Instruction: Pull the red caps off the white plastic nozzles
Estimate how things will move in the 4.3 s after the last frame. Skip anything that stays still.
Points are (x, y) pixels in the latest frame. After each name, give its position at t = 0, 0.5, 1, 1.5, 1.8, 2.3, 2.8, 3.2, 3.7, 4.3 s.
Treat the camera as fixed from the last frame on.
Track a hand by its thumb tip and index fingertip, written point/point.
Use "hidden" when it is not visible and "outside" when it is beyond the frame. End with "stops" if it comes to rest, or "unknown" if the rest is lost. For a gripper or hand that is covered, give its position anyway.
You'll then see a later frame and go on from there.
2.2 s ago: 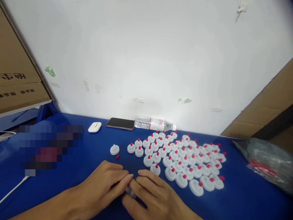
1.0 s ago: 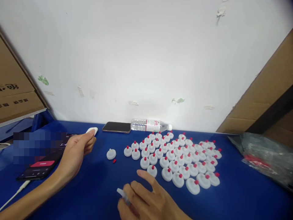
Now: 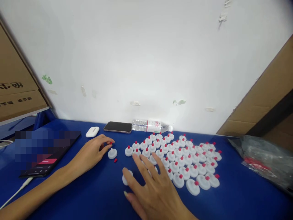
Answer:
white plastic nozzle: (145, 163) (145, 163) (145, 163) (144, 165) (137, 176) (131, 197) (132, 197) (136, 166) (134, 166) (134, 166)
white plastic nozzle: (153, 159) (153, 159) (153, 159) (153, 159) (153, 159) (153, 159) (153, 159) (152, 162) (150, 165) (147, 170)
small red cap: (146, 159) (146, 159) (146, 159) (143, 162) (136, 171) (122, 192) (120, 175) (120, 165) hidden hidden
small red cap: (154, 156) (154, 156) (154, 156) (154, 156) (154, 156) (154, 156) (154, 156) (152, 158) (148, 161) (142, 165)
left hand: (112, 145)/(115, 143) (112, 147)/(115, 148) (110, 141)/(110, 141) (121, 170)/(121, 173) (119, 167)/(122, 168) (123, 196)/(122, 192) (115, 185)/(116, 205) (124, 167)/(122, 169) (124, 170)/(124, 172) (120, 170)/(120, 169)
right hand: (126, 192)/(124, 170) (133, 178)/(135, 157) (135, 175)/(138, 160) (135, 176)/(137, 162) (135, 182)/(131, 174) (127, 196)/(125, 205) (128, 198)/(127, 206) (131, 185)/(129, 168) (142, 168)/(143, 153) (141, 176)/(135, 166)

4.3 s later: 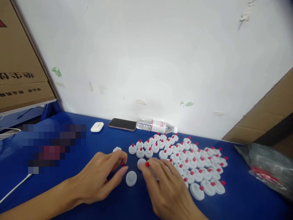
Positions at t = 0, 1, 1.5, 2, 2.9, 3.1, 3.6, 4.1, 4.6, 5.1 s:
white plastic nozzle: (152, 169) (137, 195) (140, 187) (147, 175) (157, 159) stops
white plastic nozzle: (158, 172) (158, 172) (158, 172) hidden hidden (141, 176) (140, 174) (139, 179) (137, 185) (139, 189)
small red cap: (159, 169) (159, 169) (159, 169) hidden hidden (142, 172) (138, 178) (133, 190) (131, 194) (130, 184)
left hand: (125, 167)/(126, 166) (130, 193)/(125, 203) (129, 178)/(118, 202) (130, 162)/(128, 167) (128, 165)/(130, 164) (123, 159)/(127, 159) (129, 179)/(131, 177) (134, 194)/(131, 191) (128, 178)/(129, 187) (130, 187)/(133, 186)
right hand: (147, 175)/(140, 164) (137, 191)/(133, 204) (140, 192)/(138, 203) (150, 166)/(148, 153) (151, 170)/(147, 172) (143, 176)/(139, 164) (145, 176)/(138, 172) (149, 185)/(137, 182) (140, 187)/(136, 191) (141, 188)/(132, 193)

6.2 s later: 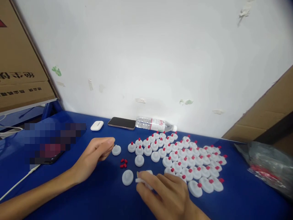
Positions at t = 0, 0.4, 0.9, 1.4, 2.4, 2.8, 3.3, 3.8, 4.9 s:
white plastic nozzle: (146, 178) (144, 174) (142, 175) stops
white plastic nozzle: (147, 151) (147, 151) (147, 151) (145, 158) (140, 175) (134, 183) (148, 160) hidden hidden
small red cap: (149, 147) (149, 147) (149, 147) (145, 153) (133, 172) hidden hidden hidden hidden
left hand: (114, 140)/(101, 154) (123, 154)/(119, 161) (126, 160)/(126, 163) (126, 161)/(126, 164) (124, 171)/(128, 165) (124, 184)/(122, 191) (121, 162)/(111, 173) (121, 173)/(116, 179) (119, 160)/(129, 156)
right hand: (148, 184)/(141, 188) (143, 175)/(139, 172) (143, 177)/(141, 172) (145, 165)/(145, 149) (142, 176)/(134, 180) (136, 189)/(131, 204) (145, 166)/(143, 171) (146, 162)/(143, 147) (147, 162)/(143, 157)

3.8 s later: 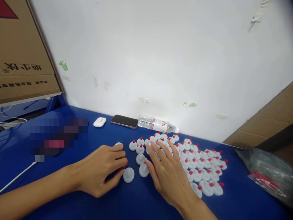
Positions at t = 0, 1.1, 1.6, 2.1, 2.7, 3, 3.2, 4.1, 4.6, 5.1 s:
white plastic nozzle: (133, 146) (132, 146) (129, 149) (129, 150) (130, 150) (132, 147) (132, 147) (135, 181) (122, 198) (108, 217)
left hand: (123, 169)/(118, 175) (121, 157)/(131, 154) (122, 148)/(136, 142) (123, 149)/(135, 144) (127, 148)/(131, 148) (124, 148)/(130, 148) (124, 148)/(130, 148) (123, 174)/(128, 182) (123, 156)/(112, 174) (122, 160)/(124, 164)
right hand: (148, 160)/(145, 146) (149, 160)/(145, 156) (120, 215)/outside outside/(88, 217) outside (104, 212)/(97, 193) (109, 209)/(103, 195) (131, 182)/(130, 169) (143, 174)/(137, 169) outside/(103, 217)

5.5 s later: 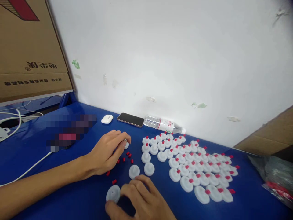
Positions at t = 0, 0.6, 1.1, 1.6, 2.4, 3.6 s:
white plastic nozzle: (113, 194) (112, 183) (112, 183) (112, 184) (118, 171) (118, 171)
white plastic nozzle: (146, 149) (146, 149) (146, 149) (139, 147) (135, 148) (143, 184)
left hand: (125, 141)/(130, 145) (133, 159)/(149, 144) (134, 162)/(150, 146) (133, 153)/(146, 142) (134, 143)/(141, 141) (133, 163)/(125, 177)
right hand: (117, 201)/(111, 203) (106, 218)/(108, 218) outside/(111, 215) outside (107, 215)/(111, 203) (146, 180)/(135, 184)

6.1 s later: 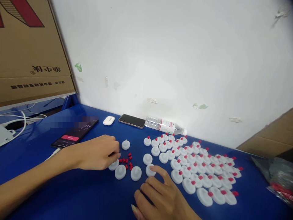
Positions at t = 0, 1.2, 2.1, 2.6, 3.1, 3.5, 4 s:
white plastic nozzle: (147, 142) (149, 141) (145, 182) (146, 186) (143, 193) (141, 198) (143, 191)
left hand: (120, 150)/(109, 159) (150, 137)/(147, 137) (142, 169)/(134, 179) (145, 175)/(134, 188) (137, 142)/(116, 155) (138, 161)/(135, 162) (136, 183)/(133, 189)
right hand: (137, 198)/(138, 201) (141, 208)/(142, 210) (141, 177)/(136, 184) (145, 188)/(136, 193) unknown

